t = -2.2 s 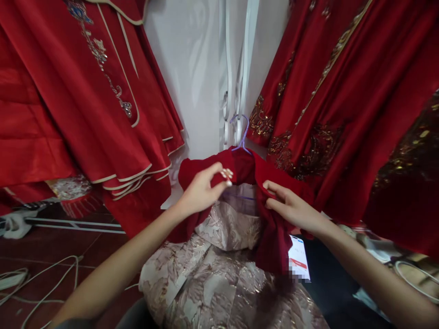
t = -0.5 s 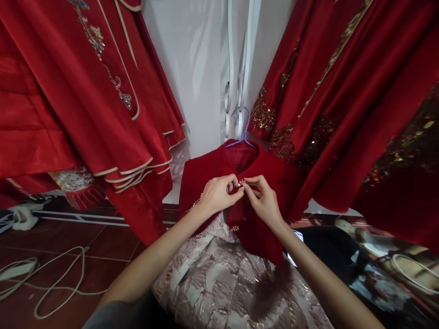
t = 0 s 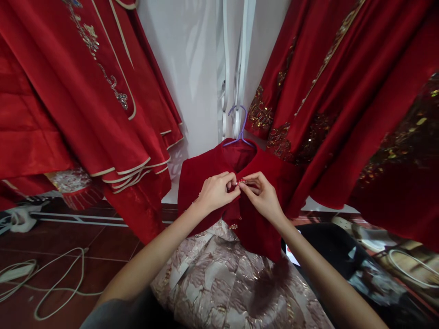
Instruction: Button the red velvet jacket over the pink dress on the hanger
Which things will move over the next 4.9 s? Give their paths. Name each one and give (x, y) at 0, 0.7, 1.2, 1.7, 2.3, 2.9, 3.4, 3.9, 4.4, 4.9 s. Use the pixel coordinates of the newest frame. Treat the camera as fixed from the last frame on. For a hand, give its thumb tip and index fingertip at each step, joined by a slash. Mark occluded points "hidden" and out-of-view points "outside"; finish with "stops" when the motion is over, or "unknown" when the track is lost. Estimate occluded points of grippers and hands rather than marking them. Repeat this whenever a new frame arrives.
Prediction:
red velvet jacket: (237, 199) (238, 198) (238, 197) (234, 192) (233, 195) (234, 196) (234, 195) (231, 193) stops
left hand: (238, 188)/(235, 188) (238, 189)/(237, 190) (236, 186)/(238, 185) (236, 211)/(240, 199) (230, 203)/(235, 202) (224, 208)/(222, 201) (209, 199)/(207, 191) (208, 192)/(209, 189) (206, 193)/(208, 191) (209, 194)/(211, 193)
right hand: (242, 185)/(245, 182) (240, 186)/(246, 180) (243, 188)/(251, 173) (237, 211)/(246, 197) (259, 211)/(259, 203) (230, 216)/(236, 207) (237, 216)/(239, 210) (221, 199)/(220, 191) (219, 192)/(216, 188) (218, 195)/(213, 192)

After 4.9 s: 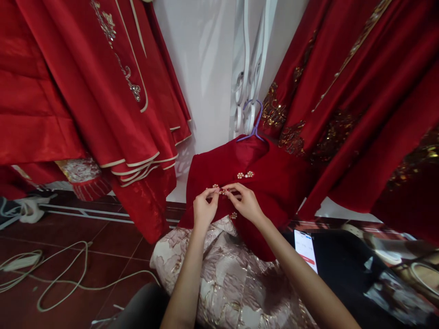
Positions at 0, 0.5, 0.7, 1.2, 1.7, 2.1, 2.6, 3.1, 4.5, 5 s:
left hand: (218, 191)/(220, 190) (219, 195)/(221, 191) (220, 195)/(223, 192) (201, 214)/(205, 209) (211, 201)/(206, 204) (225, 226)/(226, 215) (225, 220)/(227, 219) (231, 223)/(229, 223) (232, 228)/(229, 223) (229, 224)/(229, 224)
right hand: (228, 192)/(222, 189) (226, 195)/(220, 192) (226, 192)/(221, 191) (251, 217)/(247, 216) (253, 218)/(256, 214) (244, 221)/(252, 214) (231, 224)/(228, 217) (236, 220)/(230, 217) (239, 223)/(237, 218) (237, 225)/(234, 223)

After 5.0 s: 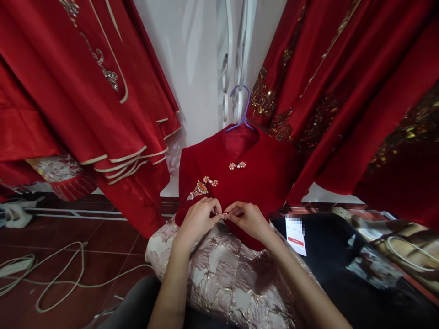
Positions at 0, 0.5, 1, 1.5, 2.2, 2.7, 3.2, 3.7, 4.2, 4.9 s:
red velvet jacket: (235, 183) (235, 183) (235, 182) (236, 183) (236, 184) (239, 186) (237, 185) (238, 149) (239, 147) (229, 154)
pink brocade dress: (226, 272) (226, 272) (226, 272) (226, 272) (226, 272) (226, 272) (226, 272) (226, 272) (226, 272) (228, 239)
left hand: (221, 215)/(220, 215) (221, 217)/(218, 215) (223, 214)/(220, 215) (210, 187)/(213, 178) (214, 177)/(218, 180) (240, 167)/(239, 166) (232, 164)/(234, 158) (182, 151)/(190, 128) (184, 150)/(186, 144) (171, 144)/(173, 143)
right hand: (229, 215)/(226, 214) (228, 214)/(225, 213) (227, 215)/(225, 212) (234, 217)/(231, 215) (234, 216)/(231, 214) (248, 222)/(241, 219) (250, 187)/(245, 186) (266, 157)/(288, 148) (269, 153)/(291, 137) (272, 168)/(287, 172)

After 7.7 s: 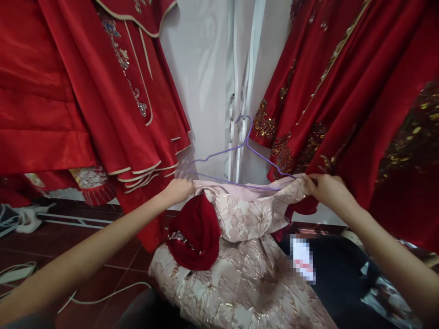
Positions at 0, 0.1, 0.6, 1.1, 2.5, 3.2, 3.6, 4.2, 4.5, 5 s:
left hand: (195, 189)/(189, 193) (198, 191)/(194, 194) (248, 202)/(247, 200) (245, 203)/(245, 204) (247, 200)/(245, 203) (251, 199)/(248, 203) (235, 175)/(235, 178) (194, 178)/(194, 180) (199, 168)/(199, 169) (213, 162)/(211, 166)
right hand: (304, 179)/(304, 184) (303, 196)/(305, 204) (292, 192)/(290, 197) (339, 193)/(338, 193) (317, 182)/(318, 183) (313, 176)/(312, 173) (290, 169)/(287, 172) (290, 167)/(290, 174) (290, 167)/(290, 173) (278, 164)/(276, 170)

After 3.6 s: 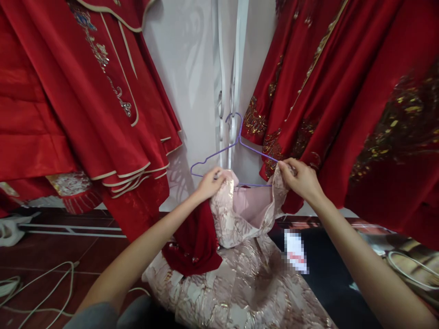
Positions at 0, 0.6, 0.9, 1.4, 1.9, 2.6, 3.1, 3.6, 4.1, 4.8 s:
red velvet jacket: (193, 240) (193, 240) (193, 240) (193, 240) (189, 242) (211, 168) (222, 163) (223, 171) stops
pink brocade dress: (239, 254) (234, 249) (234, 247) (237, 250) (236, 251) (238, 248) (227, 245) stops
left hand: (226, 172)/(226, 175) (186, 177)/(186, 179) (190, 167)/(191, 168) (204, 161)/(203, 165) (204, 217)/(195, 214) (216, 143)/(215, 145) (218, 144)/(220, 149) (226, 146)/(231, 158) (221, 143)/(227, 156) (212, 141)/(234, 161)
right hand: (280, 164)/(278, 167) (280, 162)/(280, 168) (280, 162)/(280, 168) (268, 159)/(267, 165) (269, 162)/(268, 168) (270, 159)/(269, 170) (249, 150)/(244, 169) (251, 148)/(245, 173) (253, 146)/(240, 172) (252, 150)/(236, 176)

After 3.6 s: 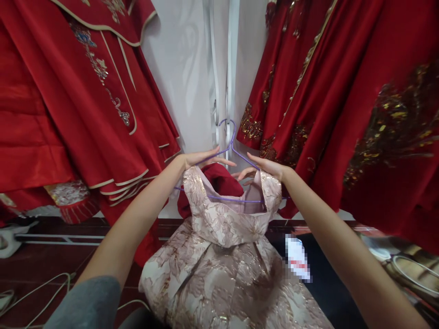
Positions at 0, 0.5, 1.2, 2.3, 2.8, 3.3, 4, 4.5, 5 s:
red velvet jacket: (214, 181) (212, 182) (211, 184) (228, 174) (227, 173) (229, 176) (227, 176) (229, 187) (219, 178)
left hand: (221, 154)/(227, 165) (217, 151)/(223, 163) (207, 149)/(231, 168) (209, 145)/(218, 152) (206, 159)/(210, 154) (193, 164)/(196, 157) (185, 183)/(185, 175) (207, 180)/(211, 180) (212, 192)/(213, 184)
right hand: (246, 154)/(241, 179) (248, 152)/(237, 179) (247, 157)/(232, 182) (252, 157)/(250, 157) (257, 159)/(264, 160) (278, 166)/(284, 160) (294, 187)/(297, 179) (233, 192)/(233, 191) (260, 191)/(265, 187)

